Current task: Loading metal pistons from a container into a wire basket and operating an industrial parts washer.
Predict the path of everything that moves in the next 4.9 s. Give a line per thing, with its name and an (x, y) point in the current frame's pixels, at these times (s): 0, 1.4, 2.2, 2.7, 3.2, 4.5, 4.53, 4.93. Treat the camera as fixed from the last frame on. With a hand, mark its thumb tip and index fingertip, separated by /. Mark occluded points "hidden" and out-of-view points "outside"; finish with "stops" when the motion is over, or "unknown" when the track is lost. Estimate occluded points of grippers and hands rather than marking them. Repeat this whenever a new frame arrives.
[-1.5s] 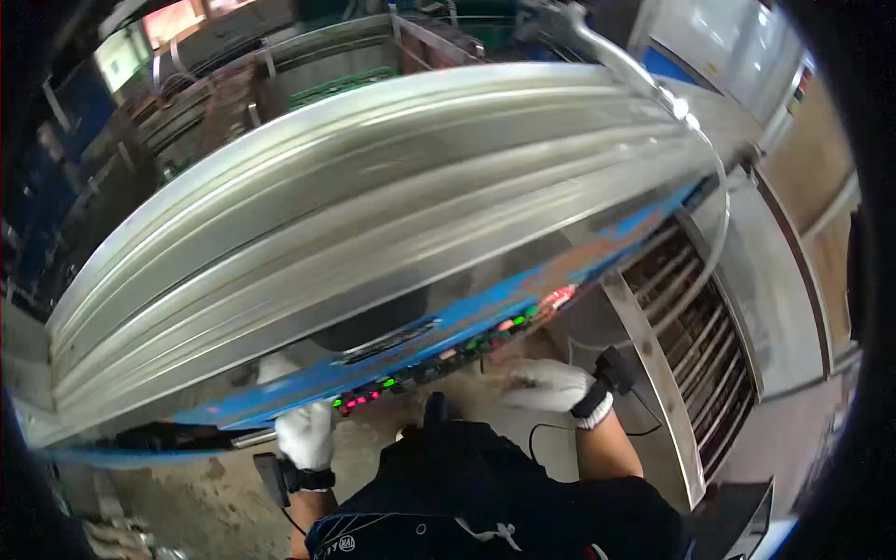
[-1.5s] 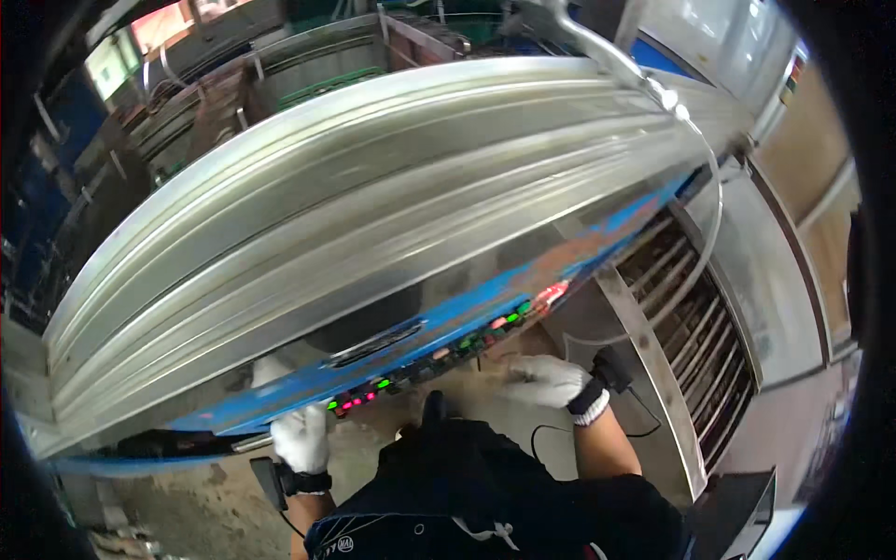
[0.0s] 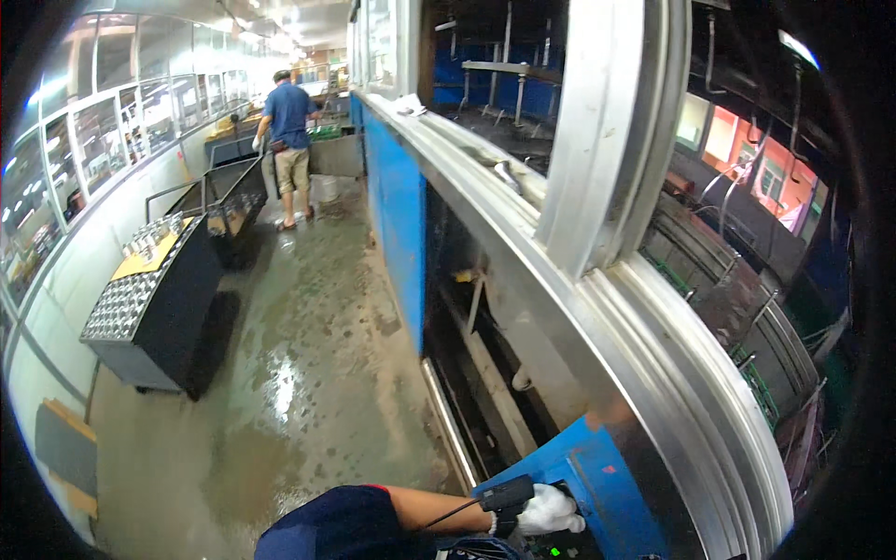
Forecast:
left hand: (575, 529)/(583, 514) (575, 532)/(569, 518) (575, 531)/(557, 521) (570, 533)/(565, 521) (568, 530)/(576, 525) outside outside outside

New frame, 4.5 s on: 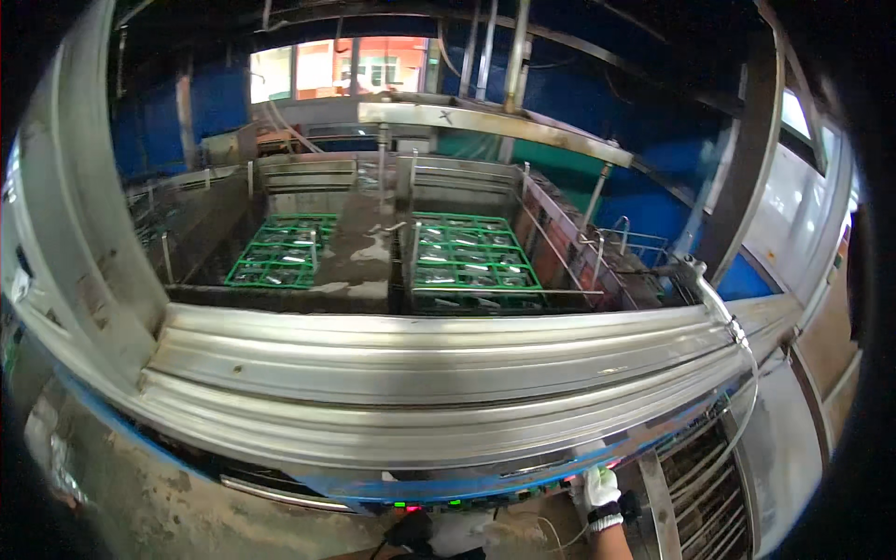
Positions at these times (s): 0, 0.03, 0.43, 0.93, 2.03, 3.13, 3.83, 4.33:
metal air blow gun with hose: (710, 295) (710, 295) (710, 295) (710, 295) (747, 351) outside outside outside
left hand: (494, 542)/(495, 522) (499, 543)/(500, 522) (553, 536)/(544, 508) (590, 499)/(588, 474) (582, 448)/(587, 448) (573, 414)/(574, 413) (572, 402)/(558, 403) (563, 410)/(585, 406)
right hand: (588, 466)/(579, 475) (592, 465)/(581, 475) (579, 472)/(573, 478) (566, 458)/(566, 469) (741, 395)/(756, 376) outside outside outside

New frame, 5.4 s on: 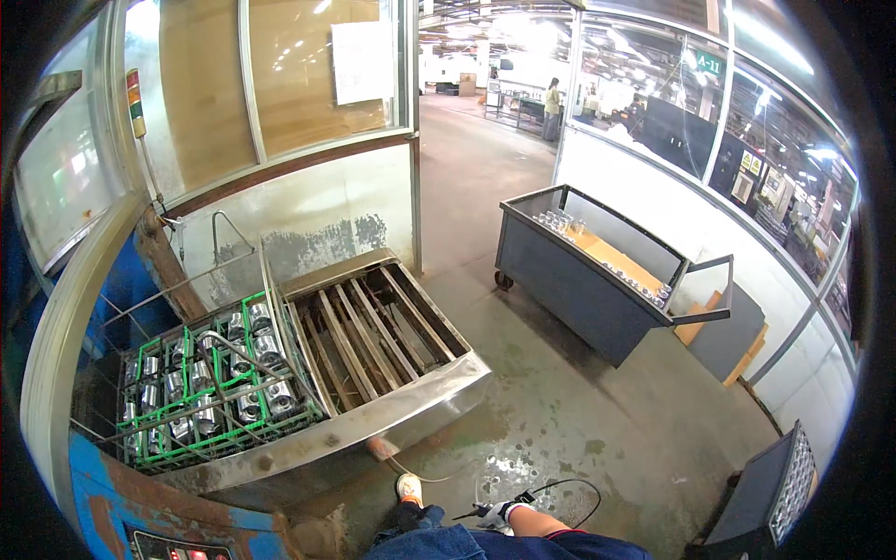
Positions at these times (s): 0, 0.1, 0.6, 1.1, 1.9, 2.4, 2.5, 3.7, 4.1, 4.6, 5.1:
metal air blow gun with hose: (483, 510) (484, 510) (498, 524) (476, 520) (521, 525) (367, 451) (331, 440) (293, 414) (295, 480) (258, 447) (248, 452)
right hand: (476, 525)/(488, 527) (478, 525)/(490, 526) (503, 526)/(513, 523) (478, 522)/(483, 516) (506, 535)/(514, 523) (352, 468)/(354, 451) (329, 447)/(328, 430) (289, 434)/(295, 415) (295, 480)/(298, 462) (247, 461)/(257, 456) (246, 463)/(251, 447)

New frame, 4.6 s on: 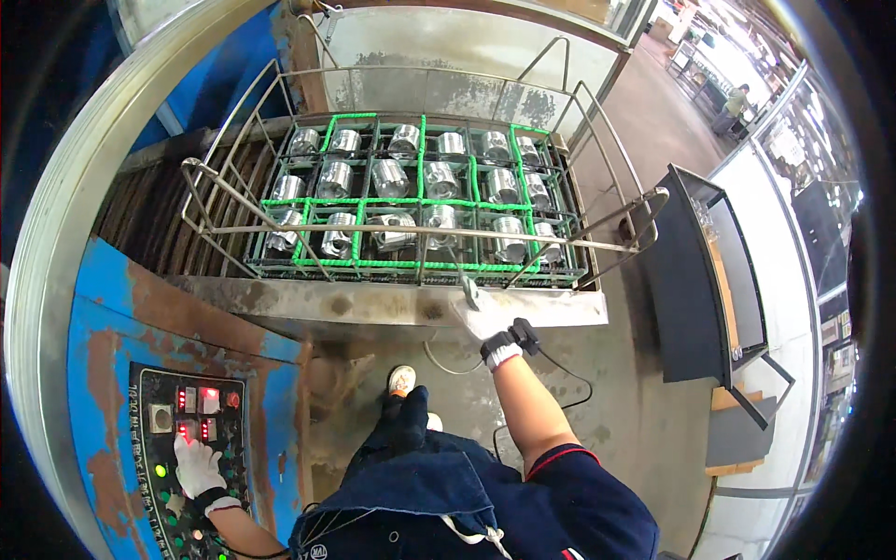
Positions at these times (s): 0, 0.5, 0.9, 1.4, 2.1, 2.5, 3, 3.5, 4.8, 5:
metal air blow gun with hose: (469, 291) (450, 291) (396, 295) (391, 300) (375, 309) (310, 284) (303, 286) (366, 320) (542, 230) (518, 243)
left hand: (175, 443)/(184, 436) (166, 438)/(183, 439) (158, 432)/(175, 434) (152, 424)/(167, 432) (141, 420)/(153, 429) (136, 412)/(150, 422) (166, 344)/(177, 340) (205, 214)/(208, 199) (196, 202)/(189, 213) (194, 200)/(190, 212)
right hand: (449, 303)/(456, 299) (443, 303)/(453, 286) (387, 307)/(403, 300) (368, 315)/(383, 309) (353, 321)/(366, 316) (300, 301)/(316, 296) (300, 294)/(315, 292) (352, 330)/(358, 318) (528, 226)/(527, 235) (509, 242)/(514, 243)

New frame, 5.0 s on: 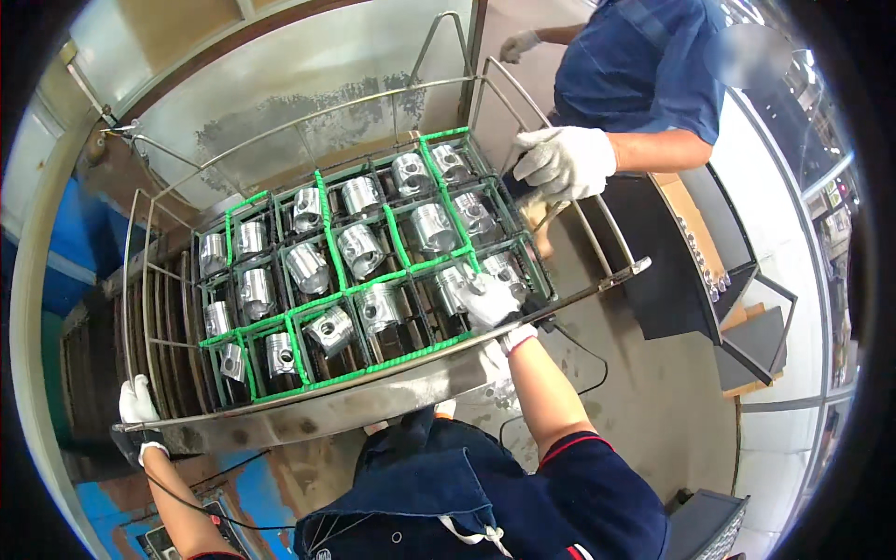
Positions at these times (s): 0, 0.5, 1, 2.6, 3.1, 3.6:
metal air blow gun with hose: (473, 284) (537, 324) (484, 367) (242, 354) (261, 341) (359, 244)
wire basket with green dividers holding pistons: (353, 266) (346, 269) (323, 281) (292, 277) (295, 272) (296, 287)
right hand: (462, 288)/(468, 284) (519, 328)/(527, 304) (462, 389)/(458, 363) (242, 350)/(255, 349) (265, 350)/(257, 336) (358, 249)/(372, 240)

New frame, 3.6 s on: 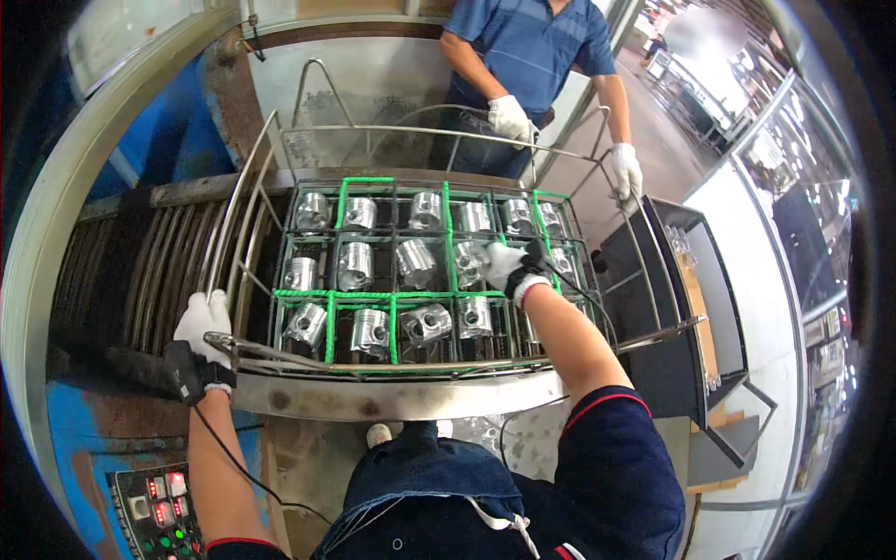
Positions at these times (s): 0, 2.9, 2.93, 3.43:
metal air blow gun with hose: (480, 256) (496, 255) (464, 256) (517, 324)
left hand: (218, 292)/(207, 309) (244, 275)/(239, 275) (239, 275)/(237, 279) (238, 282)/(226, 271)
right hand: (481, 260)/(490, 258) (480, 257)/(488, 243) (448, 262)/(456, 247) (503, 335)/(517, 319)

